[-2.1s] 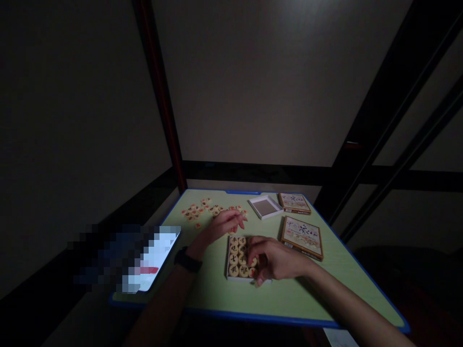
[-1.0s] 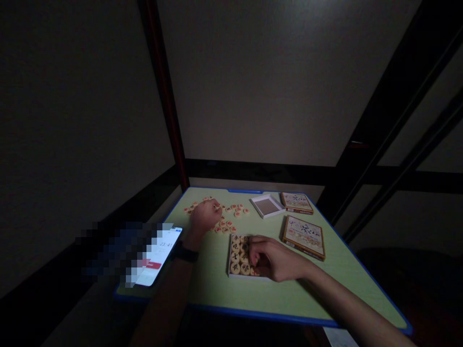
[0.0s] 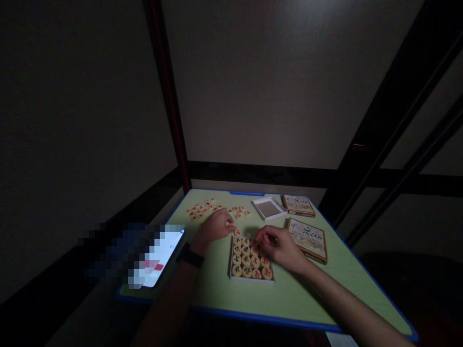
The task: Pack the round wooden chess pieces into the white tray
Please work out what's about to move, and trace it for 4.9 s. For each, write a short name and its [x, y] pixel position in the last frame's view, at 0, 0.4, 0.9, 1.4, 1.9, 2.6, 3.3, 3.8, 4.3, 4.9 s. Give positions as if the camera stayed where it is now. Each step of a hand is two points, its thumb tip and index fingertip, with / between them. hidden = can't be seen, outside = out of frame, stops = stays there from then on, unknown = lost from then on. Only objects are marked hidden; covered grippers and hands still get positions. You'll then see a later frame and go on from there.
printed chess box lid: [307, 239] [307, 239] [307, 239] [307, 239] [307, 239] [307, 239] [307, 239] [298, 240] [290, 241] [245, 258]
round wooden chess piece: hidden hidden hidden hidden [237, 221] [258, 261] [258, 266] hidden hidden hidden
left hand: [233, 228]/[232, 227] [233, 229]/[233, 226] [232, 227]/[232, 224] [234, 229]/[233, 225] [239, 227]/[241, 219] [248, 221]/[250, 217] [243, 214]/[243, 217] [248, 227]/[244, 234] [246, 221]/[243, 234] [242, 219]/[236, 228]
right hand: [264, 242]/[257, 244] [264, 241]/[257, 243] [264, 242]/[256, 243] [264, 242]/[257, 244] [261, 238]/[255, 238] [255, 276]/[252, 264] [256, 271]/[254, 261] unknown

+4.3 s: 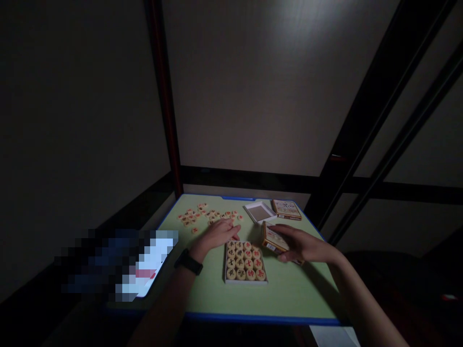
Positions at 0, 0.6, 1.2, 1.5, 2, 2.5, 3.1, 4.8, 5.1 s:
printed chess box lid: [281, 243] [241, 261] [244, 262] [246, 259] [250, 258] [260, 245] [259, 218] stops
empty white tray: [259, 212] [259, 212] [259, 212] [259, 212] [258, 213] [277, 196] [278, 198] [244, 257] [246, 259]
left hand: [239, 225]/[236, 239] [235, 223]/[229, 233] [235, 240]/[235, 241] [241, 233]/[242, 238] [276, 288]/[281, 265] [281, 267]/[279, 244] [267, 220]/[263, 208] [243, 235]/[245, 240] [247, 238]/[250, 242]
right hand: [280, 261]/[267, 229] [244, 298]/[229, 255] [249, 292]/[236, 255] [253, 280]/[243, 247] [263, 225]/[262, 221] [278, 211]/[279, 210] [280, 212]/[281, 209] [261, 228]/[257, 219] [262, 225]/[257, 219]

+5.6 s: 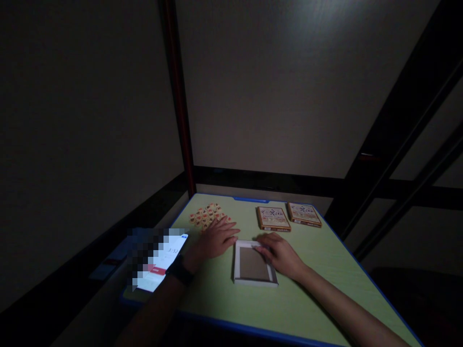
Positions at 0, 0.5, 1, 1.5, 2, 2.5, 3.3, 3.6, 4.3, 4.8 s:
left hand: [234, 237]/[238, 231] [232, 226]/[236, 219] [235, 217]/[237, 212] [246, 236]/[245, 242] [229, 222]/[227, 224] unknown
right hand: [257, 246]/[253, 242] [261, 246]/[255, 247] [257, 250]/[252, 253] [259, 243]/[255, 242] [243, 225]/[238, 225] [231, 225]/[226, 226] [238, 223]/[229, 220] [236, 216]/[228, 215] [226, 207]/[220, 208] [219, 207]/[216, 210]

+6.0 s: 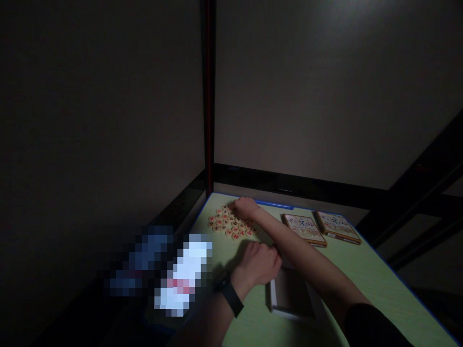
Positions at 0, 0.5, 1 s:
right hand: [238, 212]/[234, 212] [231, 221]/[230, 219] [237, 215]/[234, 215]

